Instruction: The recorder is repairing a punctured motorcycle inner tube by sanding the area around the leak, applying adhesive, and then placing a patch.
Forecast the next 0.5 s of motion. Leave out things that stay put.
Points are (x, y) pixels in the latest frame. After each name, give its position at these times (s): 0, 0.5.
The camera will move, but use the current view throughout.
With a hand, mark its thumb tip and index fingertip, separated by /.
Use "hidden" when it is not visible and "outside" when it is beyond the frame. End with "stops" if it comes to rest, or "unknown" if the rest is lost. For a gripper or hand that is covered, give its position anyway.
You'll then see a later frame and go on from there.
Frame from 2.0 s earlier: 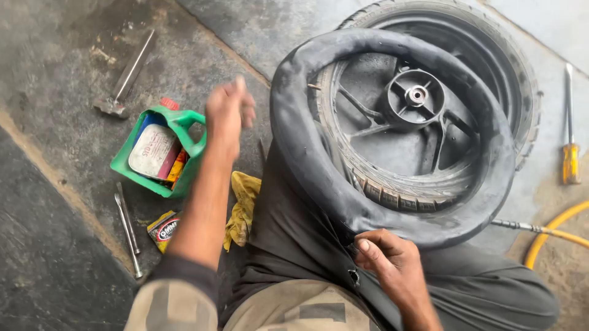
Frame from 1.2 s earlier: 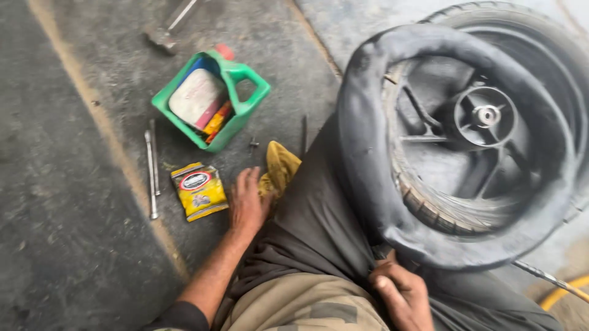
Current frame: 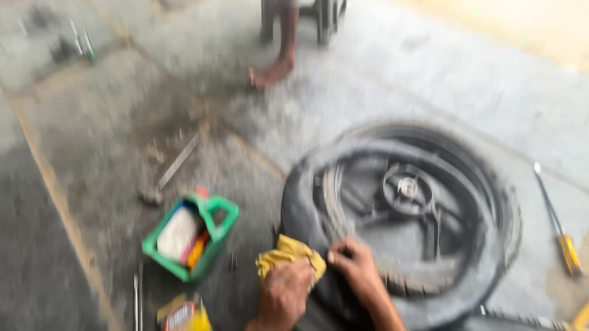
black rubber inner tube: (308, 239) (301, 222)
left hand: (314, 279)/(315, 270) (309, 264)/(309, 258)
right hand: (329, 252)/(331, 250) (338, 243)/(333, 239)

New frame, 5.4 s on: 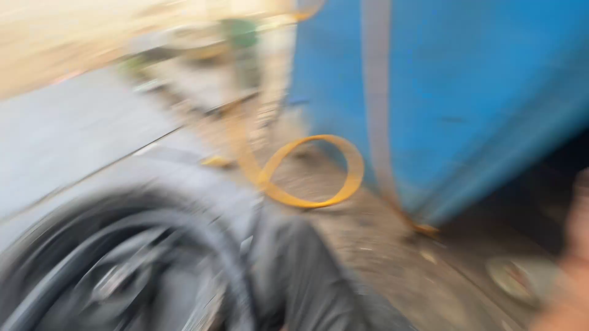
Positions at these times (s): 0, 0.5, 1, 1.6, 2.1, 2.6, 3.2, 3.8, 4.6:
black rubber inner tube: (207, 234) (207, 234) (207, 234) (207, 234) (207, 234) (207, 234) (207, 234) outside outside
left hand: outside/(54, 173) outside outside outside outside outside outside outside outside

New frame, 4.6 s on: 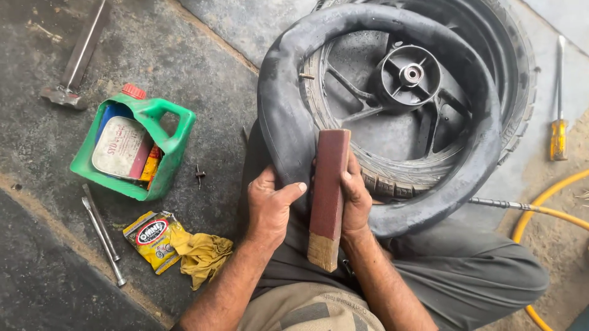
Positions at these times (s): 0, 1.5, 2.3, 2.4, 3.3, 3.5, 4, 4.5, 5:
black rubber inner tube: (290, 152) (288, 143) (277, 138) (286, 144) (286, 145) (288, 139) (283, 142) (274, 123) (280, 131)
wooden sanding block: (329, 198) (336, 110) (316, 158) (341, 104) (342, 105) (338, 223) (325, 214) (317, 172) (322, 130)
left hand: (303, 186)/(302, 167) (300, 189)/(303, 178) (297, 191)/(302, 179) (302, 189)/(304, 174) (300, 191)/(304, 170) (296, 189)/(297, 176) (300, 190)/(300, 170) (296, 193)/(298, 177) (304, 191)/(306, 171)
right hand: (344, 175)/(333, 144) (346, 78)/(368, 46) (311, 131)/(324, 100) (343, 74)/(363, 45) (342, 72)/(363, 41) (325, 175)/(331, 140) (312, 165)/(322, 131) (300, 140)/(313, 108) (320, 98)/(336, 70)

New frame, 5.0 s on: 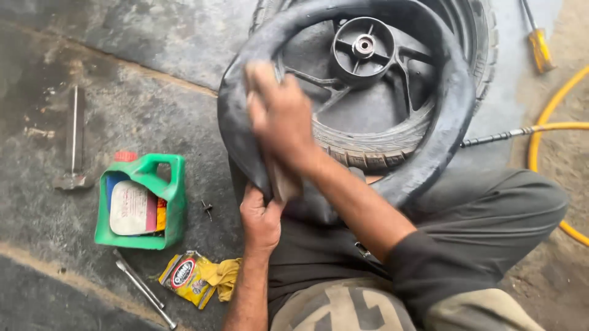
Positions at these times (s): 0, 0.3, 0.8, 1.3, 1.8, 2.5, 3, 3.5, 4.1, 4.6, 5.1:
black rubber inner tube: (241, 147) (253, 143) (242, 137) (236, 134) (241, 144) (256, 157) (252, 151) (243, 141) (239, 149) stops
wooden sanding block: (273, 133) (305, 217) (295, 178) (286, 179) (276, 143) (329, 195) (310, 216) (298, 202) (262, 125) (284, 177) (277, 155)
left hand: (284, 192)/(278, 173) (280, 193)/(274, 173) (287, 197)/(285, 184) (281, 201)/(280, 190) (289, 197)/(287, 189) (284, 198)/(278, 181) (284, 202)/(280, 181) (283, 195)/(281, 179) (286, 198)/(280, 182) stops
right hand: (260, 106)/(262, 77) (282, 172)/(275, 141) (274, 156)/(270, 123) (264, 155)/(262, 123) (257, 114)/(257, 80) (300, 159)/(296, 125) (283, 173)/(270, 145) (267, 163)/(255, 130) (250, 91)/(247, 59) (263, 157)/(259, 124) (260, 128)/(259, 96)

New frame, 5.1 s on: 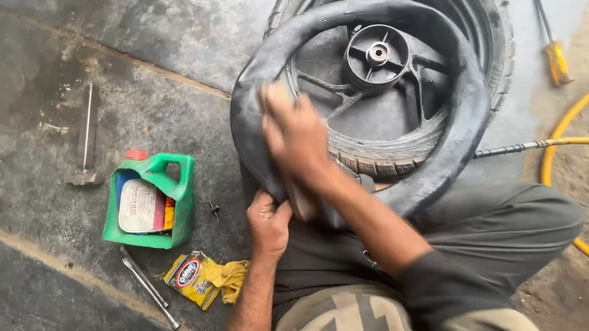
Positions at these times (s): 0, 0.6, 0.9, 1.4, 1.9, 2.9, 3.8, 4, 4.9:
black rubber inner tube: (253, 149) (268, 157) (254, 146) (255, 150) (262, 150) (262, 159) (263, 154) (265, 155) (268, 159)
wooden sanding block: (290, 154) (323, 118) (297, 173) (293, 156) (297, 133) (299, 106) (297, 107) (327, 194) (329, 139)
right hand: (274, 126)/(276, 94) (313, 93)/(323, 61) (278, 145)/(278, 113) (278, 128)/(278, 100) (286, 106)/(290, 77) (285, 79)/(292, 48) (286, 81)/(293, 52) (305, 163)/(299, 128) (310, 111)/(315, 77)

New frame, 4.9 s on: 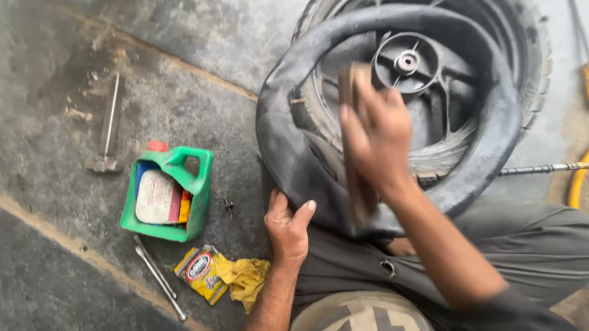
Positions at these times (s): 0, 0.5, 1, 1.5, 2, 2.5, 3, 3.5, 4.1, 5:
black rubber inner tube: (290, 164) (290, 165) (291, 158) (286, 147) (288, 148) (288, 145) (286, 139) (281, 130) (285, 150) (281, 151)
wooden sanding block: (357, 147) (360, 173) (363, 185) (356, 213) (346, 224) (347, 223) (345, 219) (338, 197) (328, 144) (324, 155)
left hand: (311, 202)/(305, 186) (310, 203)/(304, 183) (314, 204)/(308, 180) (314, 203)/(310, 181) (313, 205)/(306, 179) (312, 202)/(309, 180) (316, 202)/(313, 180) (314, 207)/(314, 190) (318, 209)/(317, 188) (318, 207)/(320, 189)
right hand: (339, 117)/(348, 84) (333, 141)/(335, 105) (336, 151)/(335, 116) (327, 165)/(317, 132) (318, 183)/(308, 151) (313, 192)/(305, 161) (314, 177)/(310, 145) (308, 170)/(305, 140) (312, 115)/(315, 85) (305, 126)/(306, 95)

